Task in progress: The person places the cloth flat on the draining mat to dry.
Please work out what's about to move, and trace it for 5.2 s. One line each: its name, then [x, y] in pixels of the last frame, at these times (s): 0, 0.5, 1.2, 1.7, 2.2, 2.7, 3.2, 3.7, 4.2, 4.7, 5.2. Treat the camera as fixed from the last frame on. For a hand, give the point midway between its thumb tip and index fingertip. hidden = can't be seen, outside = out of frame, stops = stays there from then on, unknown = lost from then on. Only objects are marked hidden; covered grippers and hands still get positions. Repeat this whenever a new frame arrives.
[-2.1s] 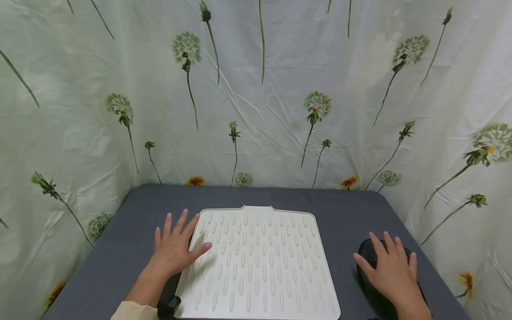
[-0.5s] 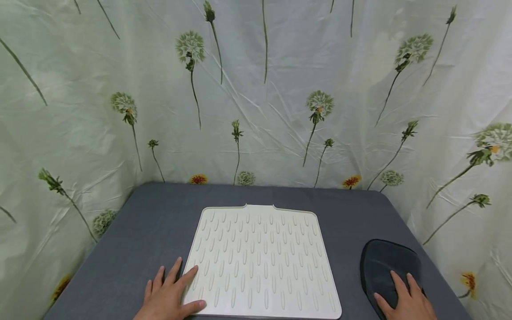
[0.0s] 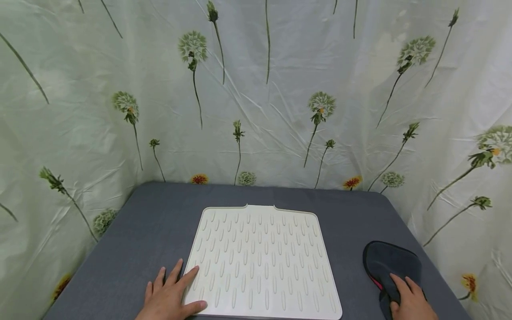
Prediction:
dark blue-gray cloth: [393, 279] [397, 280] [389, 268] [373, 261] [353, 255] [337, 250] [312, 247] [291, 246] [274, 249] [268, 255] [267, 263]

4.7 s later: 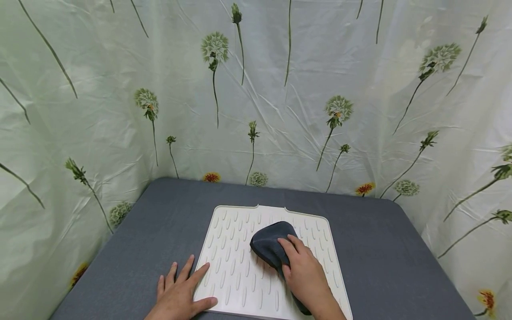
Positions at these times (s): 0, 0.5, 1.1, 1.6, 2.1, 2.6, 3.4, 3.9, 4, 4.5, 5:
dark blue-gray cloth: [281, 256] [279, 264] stops
right hand: [280, 254] [272, 264] [292, 255] [320, 261] [329, 287] [325, 294] [319, 292] [318, 292] [319, 292] [326, 287] [323, 287]

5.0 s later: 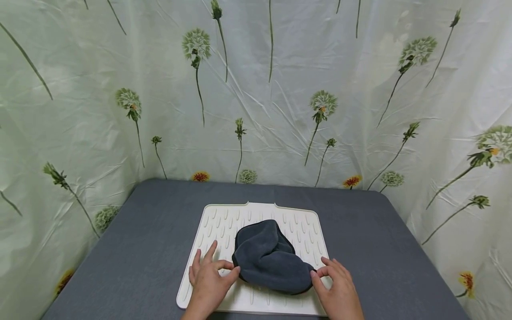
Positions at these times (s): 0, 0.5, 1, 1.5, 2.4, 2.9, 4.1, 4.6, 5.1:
dark blue-gray cloth: [271, 260] [264, 258] [260, 261] [262, 265] [264, 266] [265, 266] [258, 266] [258, 265] [256, 269]
left hand: [236, 273] [223, 267] [216, 267] [229, 281] [242, 306] [241, 304] [222, 297] [212, 293] [200, 292]
right hand: [312, 279] [299, 282] [290, 290] [307, 287] [293, 290] [290, 294] [303, 268] [316, 253] [323, 250]

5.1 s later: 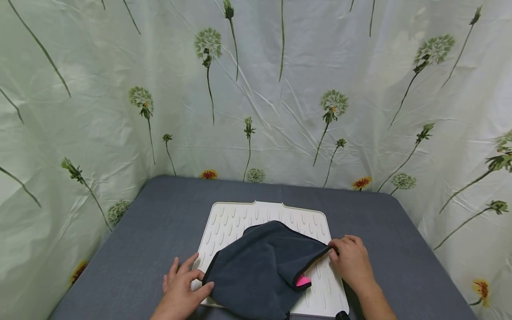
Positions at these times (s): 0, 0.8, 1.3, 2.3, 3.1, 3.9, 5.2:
left hand: [207, 288] [212, 264] [233, 237] [246, 237] [243, 233] [228, 219] [221, 215]
right hand: [331, 251] [328, 275] [310, 295] [306, 302] [312, 304] [319, 307] [331, 302]

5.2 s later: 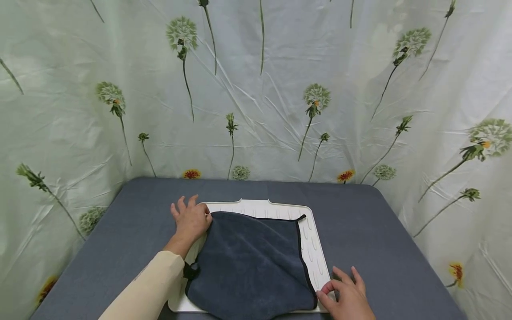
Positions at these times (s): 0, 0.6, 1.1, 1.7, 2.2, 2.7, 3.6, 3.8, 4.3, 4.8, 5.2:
dark blue-gray cloth: [252, 264] [252, 262] [252, 262] [253, 262] [253, 262] [254, 258] [253, 250] stops
left hand: [205, 217] [203, 219] [205, 218] [207, 218] [206, 222] [207, 218] [204, 207] [204, 206] [207, 213] [204, 227] [202, 255]
right hand: [318, 298] [314, 257] [302, 232] [294, 227] [296, 229] [297, 218] [291, 206] [292, 207] [292, 216] [295, 236] [300, 265]

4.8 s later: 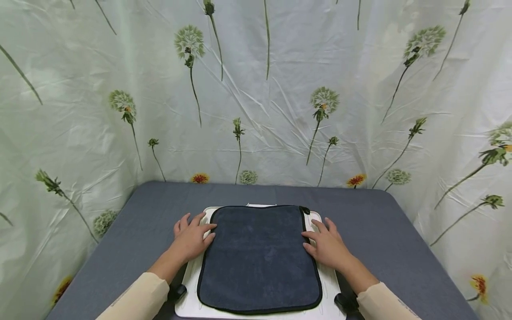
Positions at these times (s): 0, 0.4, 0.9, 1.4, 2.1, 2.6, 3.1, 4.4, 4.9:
left hand: [211, 232] [208, 260] [201, 296] [198, 304] [199, 304] [197, 300] [193, 299] [206, 231] [210, 223]
right hand: [303, 242] [308, 272] [314, 304] [317, 300] [315, 303] [318, 304] [318, 305] [313, 237] [309, 217]

